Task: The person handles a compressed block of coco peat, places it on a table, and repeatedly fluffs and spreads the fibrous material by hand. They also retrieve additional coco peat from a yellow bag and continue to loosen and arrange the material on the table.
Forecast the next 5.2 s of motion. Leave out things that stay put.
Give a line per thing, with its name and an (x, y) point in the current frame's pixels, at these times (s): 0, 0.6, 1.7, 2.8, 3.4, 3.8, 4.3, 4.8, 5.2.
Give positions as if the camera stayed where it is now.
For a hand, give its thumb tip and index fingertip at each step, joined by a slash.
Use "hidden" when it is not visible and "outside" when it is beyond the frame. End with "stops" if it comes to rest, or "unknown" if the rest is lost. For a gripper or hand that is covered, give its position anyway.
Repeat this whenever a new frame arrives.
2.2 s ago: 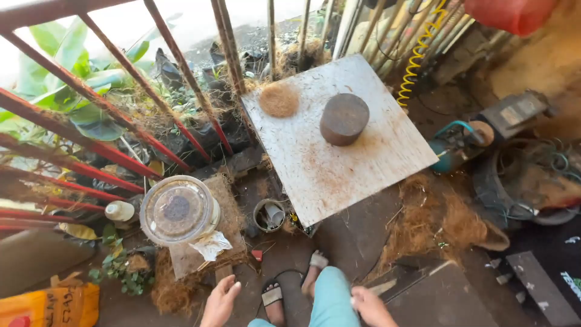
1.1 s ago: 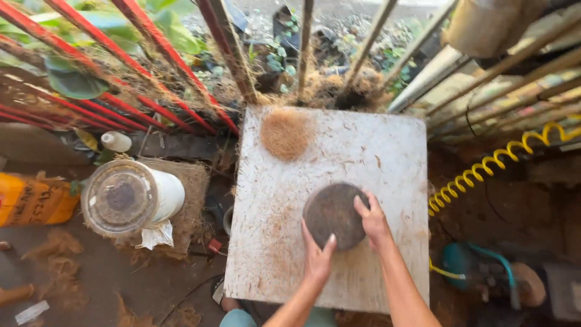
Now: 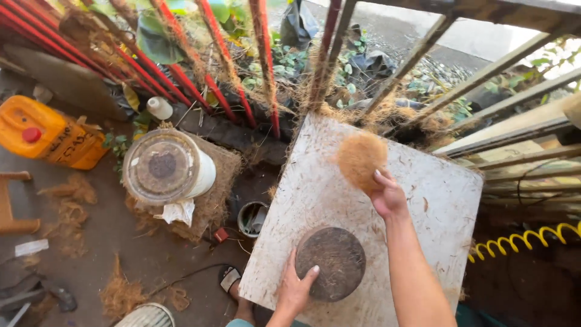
dark cylindrical block: (330, 263) (343, 269) (367, 149) (359, 153) stops
round flat coir pad: (361, 161) (385, 247) (366, 309) (301, 290) (281, 281) (277, 279) stops
left hand: (316, 265)/(293, 246) (328, 269)/(310, 251) (358, 153)/(339, 142) (288, 285)/(286, 282) (266, 286)/(256, 268) (254, 288)/(246, 268) (256, 291)/(250, 276) (257, 263)/(252, 254) (251, 257)/(252, 263)
right hand: (374, 175)/(373, 164) (394, 265)/(391, 248) (385, 326)/(389, 307) (311, 291)/(315, 282) (295, 283)/(298, 277) (291, 272)/(297, 261) (284, 261)/(285, 259) (276, 263)/(275, 263) (279, 263)/(277, 266)

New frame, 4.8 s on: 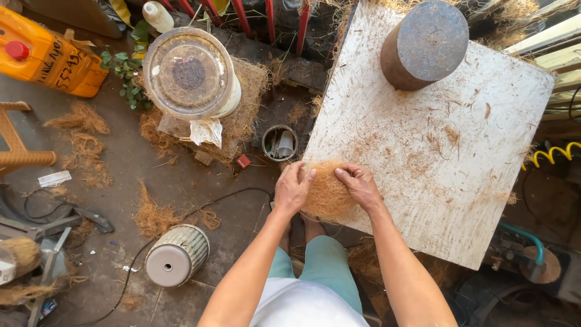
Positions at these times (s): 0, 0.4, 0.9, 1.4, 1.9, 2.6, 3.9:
round flat coir pad: (325, 190) (327, 191) (327, 194) (325, 194) (322, 193) (271, 197) outside
left hand: (315, 170)/(305, 164) (305, 167)/(305, 173) (303, 166)/(302, 174) (308, 190)/(300, 173) (306, 204)/(291, 176) (256, 207)/(250, 194) outside
right hand: (335, 170)/(332, 171) (337, 170)/(335, 174) (338, 191)/(338, 184) (342, 189)/(341, 184) (332, 185)/(333, 176) (296, 179)/(292, 176) outside

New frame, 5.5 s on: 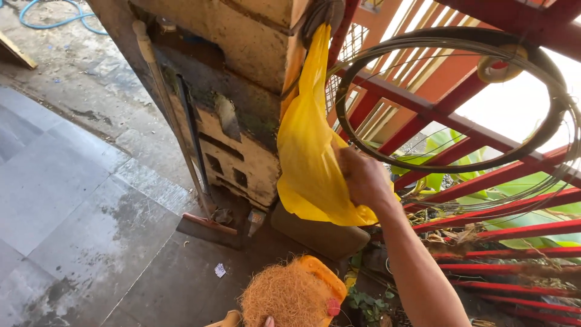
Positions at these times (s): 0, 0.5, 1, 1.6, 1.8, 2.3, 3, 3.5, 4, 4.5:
round flat coir pad: hidden hidden (373, 299) outside outside outside outside outside outside outside
large bundle of coir fiber: hidden (409, 148) outside outside outside outside outside outside outside outside
right hand: (340, 175)/(341, 160) (409, 177)/(424, 163) (520, 264)/(542, 254) outside outside outside outside outside outside outside

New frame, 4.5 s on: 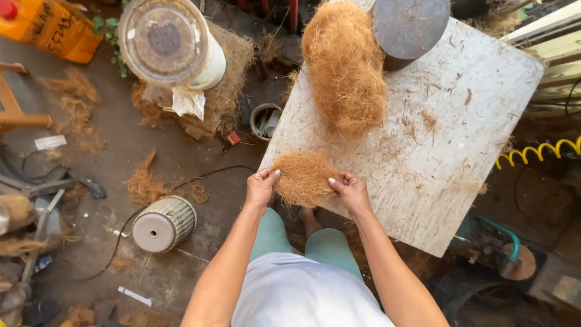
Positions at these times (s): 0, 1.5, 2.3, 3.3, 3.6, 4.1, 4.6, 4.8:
round flat coir pad: (304, 178) (302, 176) (286, 170) (303, 174) (303, 171) (299, 178) stops
left hand: (279, 174)/(278, 171) (284, 155)/(285, 156) (272, 166)/(269, 158) (275, 154)/(275, 150) (274, 156)/(275, 154) (280, 177)/(274, 163) (278, 173)/(274, 161) (279, 172)/(279, 161)
right hand: (330, 182)/(333, 175) (328, 177)/(338, 171) (290, 183)/(300, 158) (336, 179)/(342, 168) (317, 190)/(326, 186) (306, 194)/(314, 194) (303, 195)/(310, 194) (325, 193)/(334, 188)

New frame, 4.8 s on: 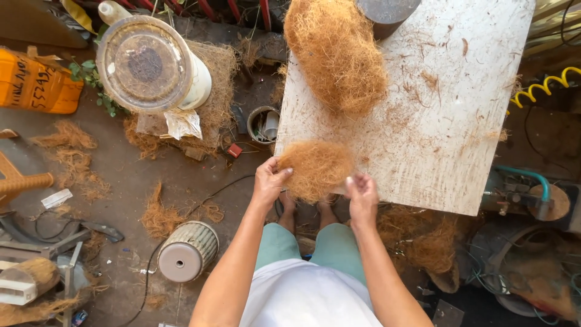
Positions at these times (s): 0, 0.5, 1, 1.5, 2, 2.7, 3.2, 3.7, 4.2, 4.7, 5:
round flat coir pad: (314, 169) (308, 170) (300, 164) (302, 161) (296, 158) (299, 146) (293, 143) (295, 137) (293, 129) (300, 141) (298, 148)
left hand: (294, 168)/(290, 157) (291, 166)/(282, 146) (289, 173)/(271, 157) (282, 172)/(260, 173) (294, 183)/(275, 178) (301, 182)/(290, 183) (300, 171)/(267, 163) (305, 164)/(284, 142) (320, 165)/(313, 137) (289, 176)/(277, 172) (287, 179)/(284, 181)
right hand: (346, 178)/(354, 171) (306, 151)/(305, 142) (285, 140)/(285, 142) (338, 148)/(337, 146) (315, 133)/(314, 128) (308, 107)/(305, 103) (308, 105)/(305, 94) (317, 117)/(318, 116) (314, 108)/(316, 109) (320, 158)/(328, 153) (313, 176)/(316, 171)

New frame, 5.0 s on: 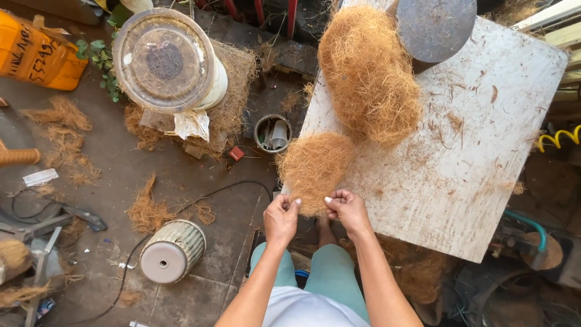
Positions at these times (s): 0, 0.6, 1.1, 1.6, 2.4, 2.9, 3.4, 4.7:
round flat coir pad: (314, 171) (315, 169) (303, 170) (307, 162) (302, 161) (301, 170) stops
small tuft of coir fiber: hidden hidden hidden hidden hidden hidden (454, 137) (338, 199)
left hand: (299, 202)/(295, 204) (299, 195)/(295, 173) (283, 195)/(278, 191) (327, 197)/(325, 168) (326, 198)/(326, 169) (347, 127)/(382, 99) (381, 100)/(406, 80) (323, 213)/(317, 209)
right hand: (325, 201)/(329, 197) (319, 200)/(322, 198) (311, 198)/(314, 196) (332, 161)/(335, 158) (321, 137)/(325, 135) (386, 125)/(407, 94) (463, 152)/(463, 137) (347, 179)/(344, 174)

